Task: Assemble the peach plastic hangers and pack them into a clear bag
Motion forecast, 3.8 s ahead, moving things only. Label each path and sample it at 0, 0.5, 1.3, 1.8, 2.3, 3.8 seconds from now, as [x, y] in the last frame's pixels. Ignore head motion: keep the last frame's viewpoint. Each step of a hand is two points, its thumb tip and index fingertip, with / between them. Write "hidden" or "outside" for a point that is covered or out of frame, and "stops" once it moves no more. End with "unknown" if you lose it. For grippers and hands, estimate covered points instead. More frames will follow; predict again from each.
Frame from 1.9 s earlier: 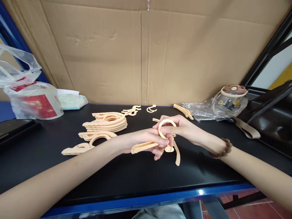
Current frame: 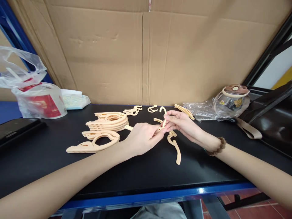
peach hanger hook: [164, 111] [163, 112] [167, 111] [159, 98] [158, 98] [159, 103]
peach hanger arm: [130, 128] [127, 125] [127, 129] hidden hidden [143, 128]
peach hanger arm: [159, 120] [159, 120] [159, 120] [159, 120] [163, 124] [167, 122]
left hand: [166, 130]/[152, 140] [162, 130]/[153, 138] [159, 130]/[154, 133] [153, 115]/[154, 115] [151, 116]/[154, 115] [158, 117]/[159, 117]
right hand: [164, 116]/[164, 119] [162, 127]/[162, 121] [160, 128]/[166, 123] [168, 118]/[172, 120] [173, 125]/[175, 129] [170, 119]/[179, 125]

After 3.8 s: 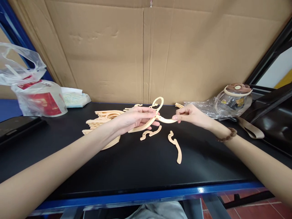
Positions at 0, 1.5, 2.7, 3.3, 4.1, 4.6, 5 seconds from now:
peach hanger hook: [160, 101] [154, 91] [186, 102] [196, 95] [192, 96] [192, 96] [192, 93]
peach hanger arm: [144, 127] [143, 124] [217, 109] [210, 130] [210, 130] [210, 129] [206, 127]
peach hanger arm: [168, 120] [167, 114] [164, 115] [164, 114] [162, 116] [163, 116] [165, 114]
notched peach hanger end piece: [151, 133] [151, 133] [152, 133] [145, 102] [141, 111] [132, 106] [137, 107]
left hand: [159, 116]/[159, 115] [159, 109]/[159, 109] [153, 132]/[143, 129] [148, 116]/[149, 112] [158, 105]/[150, 120] [152, 109]/[151, 112] [154, 110]/[155, 113]
right hand: [171, 118]/[180, 124] [172, 111]/[181, 118] [168, 116]/[166, 112] [169, 115]/[167, 114] [165, 119]/[164, 117] [165, 118]/[164, 117] [166, 117]/[163, 114]

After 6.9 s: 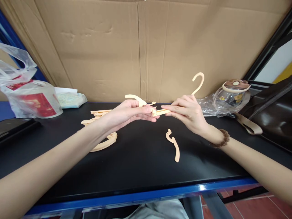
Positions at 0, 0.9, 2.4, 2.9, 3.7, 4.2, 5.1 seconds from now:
peach hanger hook: [200, 78] [198, 90] [154, 107] [148, 118] hidden hidden hidden
peach hanger arm: hidden hidden hidden [140, 126] [153, 126] [158, 128] [154, 117]
peach hanger arm: [163, 112] [163, 107] hidden [159, 126] hidden hidden hidden
notched peach hanger end piece: [137, 99] [134, 95] [150, 115] hidden hidden hidden hidden
notched peach hanger end piece: [175, 144] [175, 144] [175, 144] [175, 144] [175, 130] [173, 124] [167, 120]
left hand: [154, 110]/[156, 115] [149, 101]/[150, 99] [141, 108]/[147, 96] [142, 116]/[150, 112] [154, 129]/[152, 125] [155, 129]/[156, 130] [159, 120]/[160, 121]
right hand: [169, 113]/[161, 107] [165, 112]/[167, 111] [162, 124]/[151, 112] [166, 121]/[159, 106] [170, 123]/[172, 128] [166, 119]/[168, 124] [167, 117]/[164, 114]

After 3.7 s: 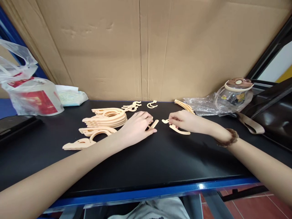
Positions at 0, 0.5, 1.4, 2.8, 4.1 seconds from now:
peach hanger arm: [154, 125] [159, 127] [155, 116] [160, 118] [174, 130]
notched peach hanger end piece: [176, 129] [174, 123] [169, 118] [165, 115] hidden
left hand: [155, 128]/[153, 124] [156, 128]/[157, 128] [161, 119]/[161, 119] [164, 120]/[164, 122] [147, 122]/[157, 117]
right hand: [171, 121]/[173, 127] [167, 117]/[169, 122] [169, 116]/[166, 112] [172, 117]/[167, 121] [176, 121]/[172, 121]

